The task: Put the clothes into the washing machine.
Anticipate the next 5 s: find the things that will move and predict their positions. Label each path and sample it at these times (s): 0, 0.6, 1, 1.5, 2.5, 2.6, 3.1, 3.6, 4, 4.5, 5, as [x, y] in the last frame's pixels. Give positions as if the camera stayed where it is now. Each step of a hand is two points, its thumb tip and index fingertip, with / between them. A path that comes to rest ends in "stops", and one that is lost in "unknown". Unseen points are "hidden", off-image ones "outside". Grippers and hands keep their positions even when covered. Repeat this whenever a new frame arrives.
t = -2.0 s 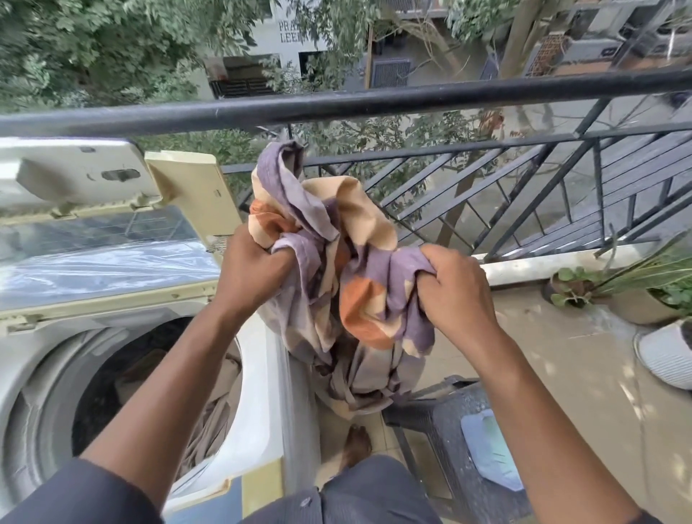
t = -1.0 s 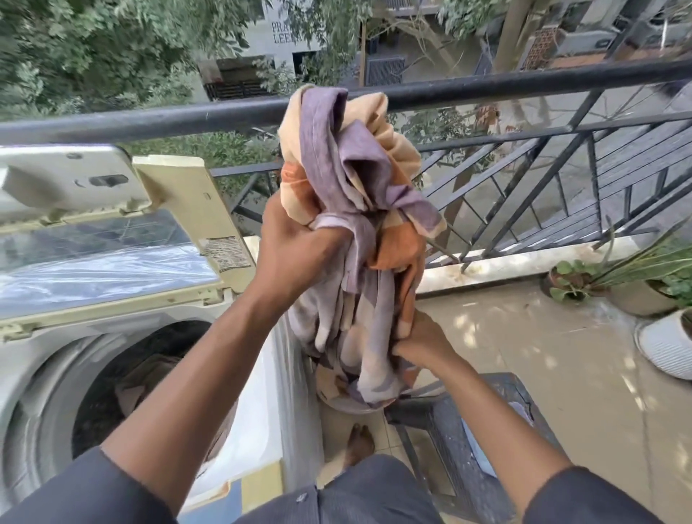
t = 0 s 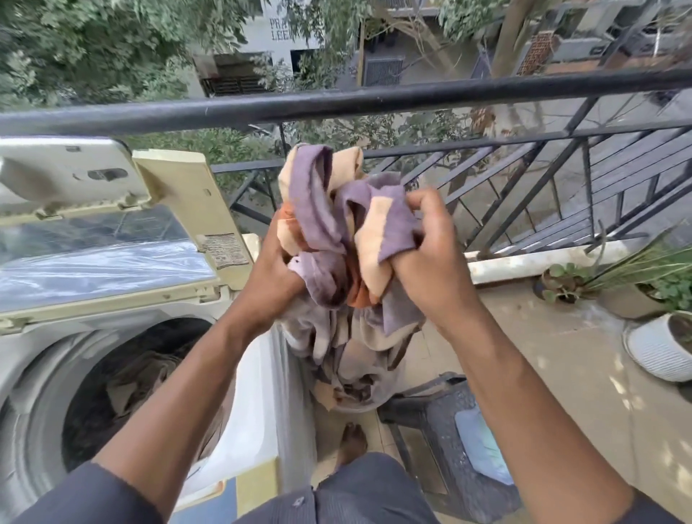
purple, beige and orange patterned sheet: [348, 265] [351, 255] [341, 218] [357, 269] [345, 280] [344, 274] [346, 282] [360, 272] [354, 274] [349, 258] [348, 268]
left hand: [333, 259]/[317, 214] [344, 235]/[336, 208] [322, 200]/[317, 177] [338, 246]/[310, 203] [346, 253]/[316, 210] [346, 243]/[316, 205] [334, 247]/[297, 201] [350, 270]/[309, 206] [367, 262]/[345, 233] [349, 223]/[309, 185] [345, 246]/[317, 204]
right hand: [381, 226]/[392, 211] [423, 301]/[426, 271] [400, 338]/[402, 339] [445, 232]/[438, 243] [410, 312]/[412, 272] [393, 358]/[405, 303] [430, 312]/[423, 317] [406, 239]/[412, 255] [367, 244]/[371, 268] [377, 325]/[432, 286] [423, 324]/[415, 311]

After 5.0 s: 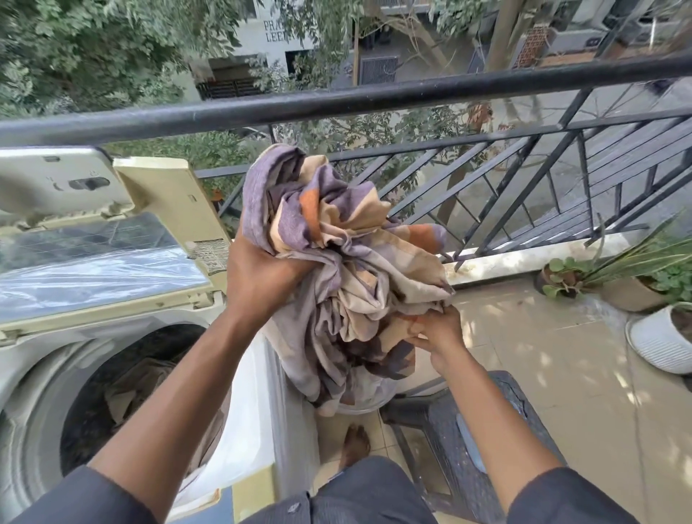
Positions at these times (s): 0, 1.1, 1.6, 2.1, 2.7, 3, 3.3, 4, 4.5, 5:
purple, beige and orange patterned sheet: [341, 270] [343, 278] [348, 222] [337, 241] [354, 267] [333, 265] [336, 256] [346, 219] [341, 208] [365, 246]
left hand: [334, 248]/[304, 208] [331, 240]/[302, 213] [312, 184]/[301, 157] [298, 205]/[281, 182] [337, 270]/[303, 212] [354, 317]/[308, 205] [358, 268]/[305, 216] [337, 195]/[292, 166] [324, 187]/[286, 169] [319, 223]/[279, 200]
right hand: [419, 324]/[410, 311] [389, 227]/[368, 235] [363, 371]/[395, 357] [384, 327]/[392, 339] [380, 275]/[388, 222] [352, 287]/[344, 281] [347, 256]/[324, 254] [393, 388]/[425, 326] [340, 349]/[352, 361] [457, 333]/[455, 324]

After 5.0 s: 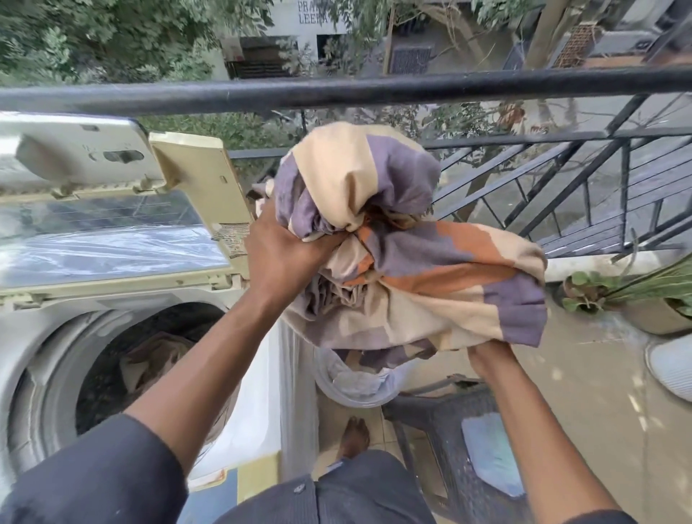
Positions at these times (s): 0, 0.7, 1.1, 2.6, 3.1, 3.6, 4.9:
purple, beige and orange patterned sheet: [389, 243] [399, 223] [381, 221] hidden hidden [82, 398] [195, 384]
left hand: [349, 217]/[309, 189] [357, 280]/[366, 260] [348, 228]/[328, 210] unknown
right hand: [474, 340]/[472, 330] [383, 264]/[391, 218] [393, 256]/[361, 232] unknown

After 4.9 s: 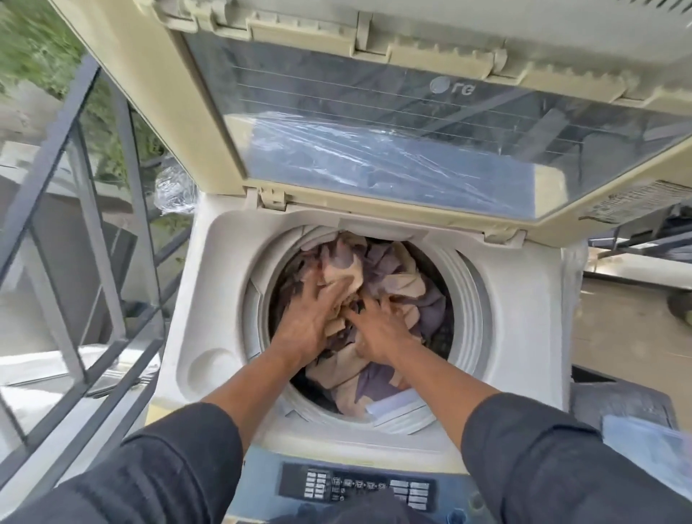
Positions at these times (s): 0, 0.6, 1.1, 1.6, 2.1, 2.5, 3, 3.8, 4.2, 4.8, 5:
purple, beige and orange patterned sheet: [362, 319] [356, 321] [359, 324] [349, 303] stops
white cloth: [453, 319] [453, 319] [453, 319] [453, 319] [453, 319] [453, 319] [452, 314] [475, 313] [511, 318] [626, 317] [651, 307]
left hand: [334, 326]/[344, 282] [341, 369]/[320, 362] [341, 306]/[320, 272] [447, 354]/[463, 339] [674, 330]/outside [570, 327]/[559, 322] [495, 326]/[491, 326] [498, 331]/[486, 319] [514, 314]/[512, 321] outside outside
right hand: [361, 346]/[344, 308] [363, 399]/[364, 376] [394, 349]/[397, 352] [507, 381]/[502, 375] [657, 353]/[652, 342] [573, 332]/[568, 328] [486, 329]/[485, 327] [506, 314]/[515, 321] [585, 310]/[590, 318] [646, 359]/[640, 328] outside

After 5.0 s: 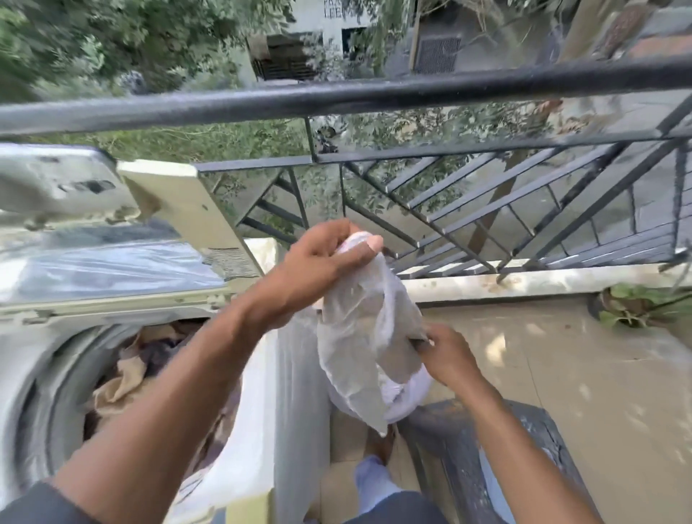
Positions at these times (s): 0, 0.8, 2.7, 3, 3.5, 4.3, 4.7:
white cloth: [365, 330] [107, 301] [199, 426] [183, 442] [190, 440] stops
left hand: [382, 243]/[364, 259] [263, 440]/[269, 323] [160, 476]/[165, 477] [164, 440]/[180, 426] [208, 397]/[224, 387] [379, 382]/[378, 383] [365, 377]/[366, 376]

